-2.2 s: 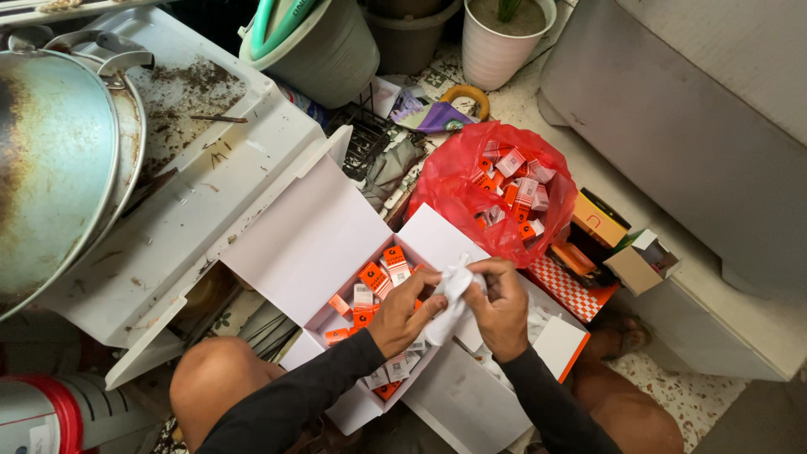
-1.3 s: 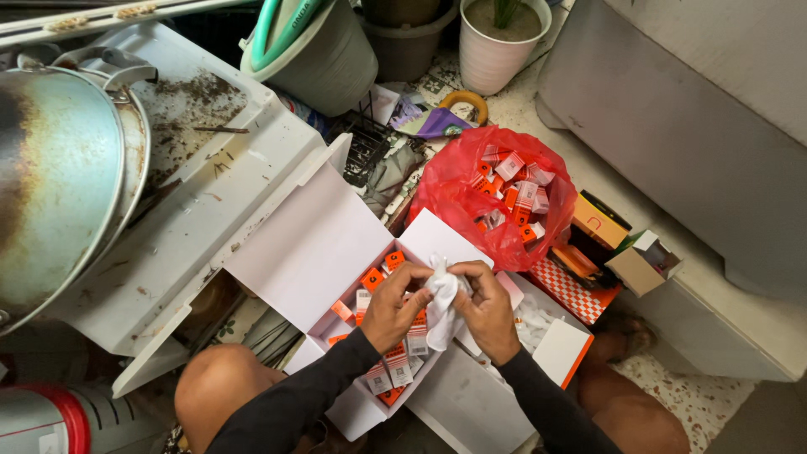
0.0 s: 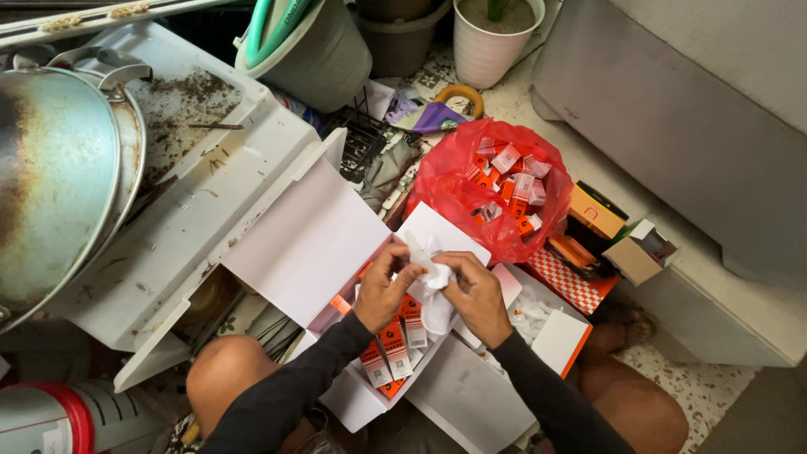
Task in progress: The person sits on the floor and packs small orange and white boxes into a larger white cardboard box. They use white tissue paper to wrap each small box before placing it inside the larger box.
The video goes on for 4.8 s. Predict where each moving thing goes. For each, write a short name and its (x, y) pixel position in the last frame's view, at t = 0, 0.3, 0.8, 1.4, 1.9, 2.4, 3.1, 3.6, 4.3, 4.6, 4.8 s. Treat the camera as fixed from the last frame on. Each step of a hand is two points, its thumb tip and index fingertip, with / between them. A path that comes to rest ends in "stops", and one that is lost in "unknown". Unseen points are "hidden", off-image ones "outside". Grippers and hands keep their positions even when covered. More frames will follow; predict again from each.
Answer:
white wiping cloth: (436, 290) (446, 288) (441, 285) (441, 282) (443, 272) (418, 299) (445, 276) (444, 278) (632, 189) (595, 203) (595, 203)
left hand: (421, 266)/(420, 254) (429, 280)/(433, 270) (430, 286)/(436, 267) (438, 294)/(442, 281) (429, 275)/(432, 269) (426, 276)/(426, 264) (437, 288)/(440, 264) (439, 292)/(447, 269) (406, 253)/(412, 267) stops
right hand: (438, 280)/(434, 260) (440, 280)/(445, 257) (445, 275)/(444, 253) (455, 272)/(454, 259) (457, 278)/(455, 256) (434, 286)/(435, 263) (466, 260)/(470, 249) (454, 266)/(456, 256) (589, 201)/(606, 202) (534, 214)/(526, 204) (519, 238)/(521, 215)

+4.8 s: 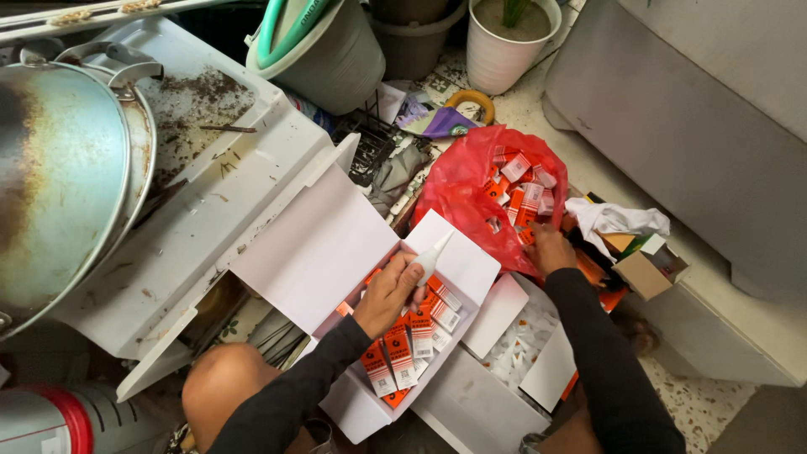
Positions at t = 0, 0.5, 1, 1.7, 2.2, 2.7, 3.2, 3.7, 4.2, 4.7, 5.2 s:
small white glue bottle: (427, 260) (433, 262) (432, 266) (428, 270) (427, 274) (430, 283) (442, 282) (449, 281) hidden hidden hidden
small orange and white box: hidden hidden (515, 222) (496, 241) (441, 310) (440, 323) (446, 326) (444, 312) (446, 287) (445, 290) (449, 299)
left hand: (417, 265)/(426, 274) (421, 267)/(430, 277) (431, 272)/(437, 277) (430, 277)/(433, 268) (437, 287)/(441, 274) (431, 299)/(438, 286) (442, 300)/(437, 285) (447, 295)/(443, 277) (448, 295)/(434, 264) (446, 299)/(440, 267) (456, 302)/(448, 269)
right hand: (527, 248)/(529, 224) (521, 247)/(528, 222) (515, 236)/(507, 211) (480, 266)/(479, 244) (446, 317)/(457, 263) (452, 326)/(480, 245) (456, 317)/(474, 246) (453, 306)/(463, 261) (465, 284)/(492, 255) (459, 288)/(456, 269) (469, 278)/(469, 269)

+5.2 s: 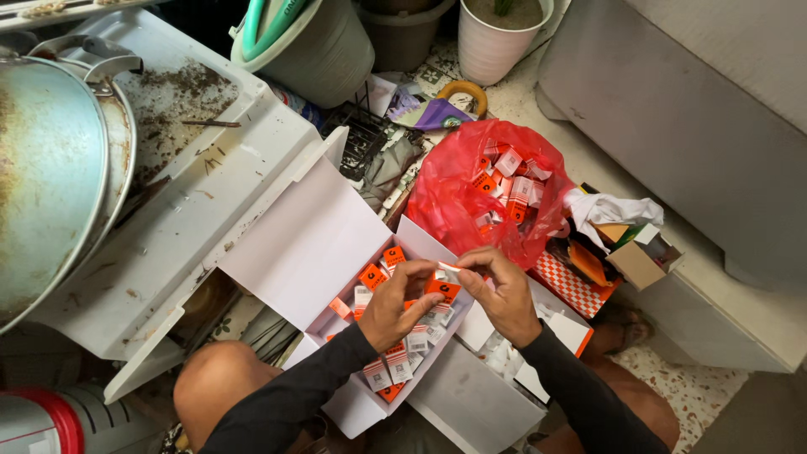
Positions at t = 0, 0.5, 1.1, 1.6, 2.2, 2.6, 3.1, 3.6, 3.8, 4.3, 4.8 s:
small orange and white box: (440, 293) (440, 292) (424, 279) (409, 274) (394, 264) hidden hidden hidden hidden hidden hidden
small orange and white box: hidden hidden hidden hidden hidden hidden hidden (511, 217) (512, 218) (511, 186) (520, 219)
left hand: (446, 296)/(439, 263) (446, 293)/(445, 259) (424, 274)/(417, 252) (406, 266)/(392, 260) (424, 303)/(414, 296) (416, 280)/(406, 276) (416, 279)/(405, 276) (420, 282)/(411, 278) (420, 283)/(410, 277) (421, 274)/(415, 265) (442, 292)/(441, 262)
right hand: (459, 271)/(460, 262) (456, 274)/(456, 266) (441, 290)/(445, 249) (488, 276)/(488, 267) (516, 290)/(516, 282) (509, 226)/(506, 202) (470, 250)/(457, 238) (476, 230)/(483, 223) (469, 229)/(471, 223) (505, 210)/(509, 188) (531, 238)/(532, 232)

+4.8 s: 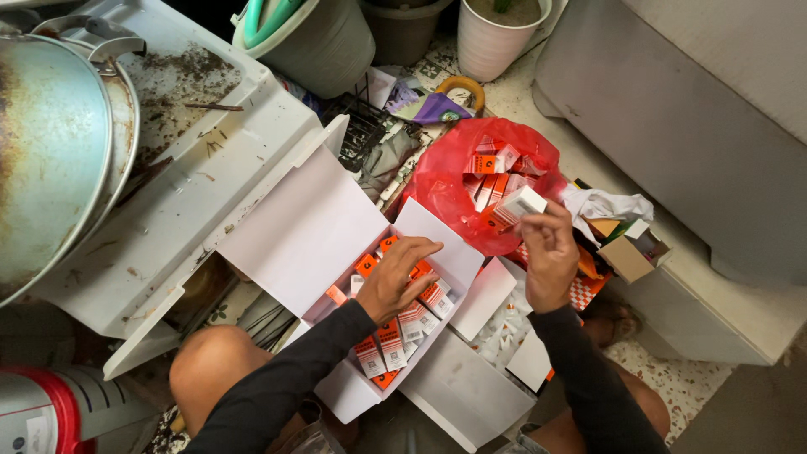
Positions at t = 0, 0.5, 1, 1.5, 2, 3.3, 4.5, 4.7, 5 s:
small orange and white box: (516, 208) (432, 272) (440, 291) (440, 296) (440, 275) (422, 255) (412, 271) (401, 263) (393, 261)
left hand: (438, 278)/(438, 248) (424, 263)/(423, 227) (432, 293)/(446, 260) (434, 312)/(435, 270) (431, 283)/(429, 255) (429, 270)/(424, 245) (431, 274)/(437, 263) (406, 271)/(408, 257) (386, 295)/(395, 265)
right hand: (526, 226)/(526, 220) (432, 307)/(432, 309) (458, 288)/(457, 267) (464, 283)/(470, 281) (522, 315)/(524, 308) (520, 287)/(518, 281) (533, 207)/(542, 187) (544, 220)/(547, 212) (524, 316)/(525, 299)

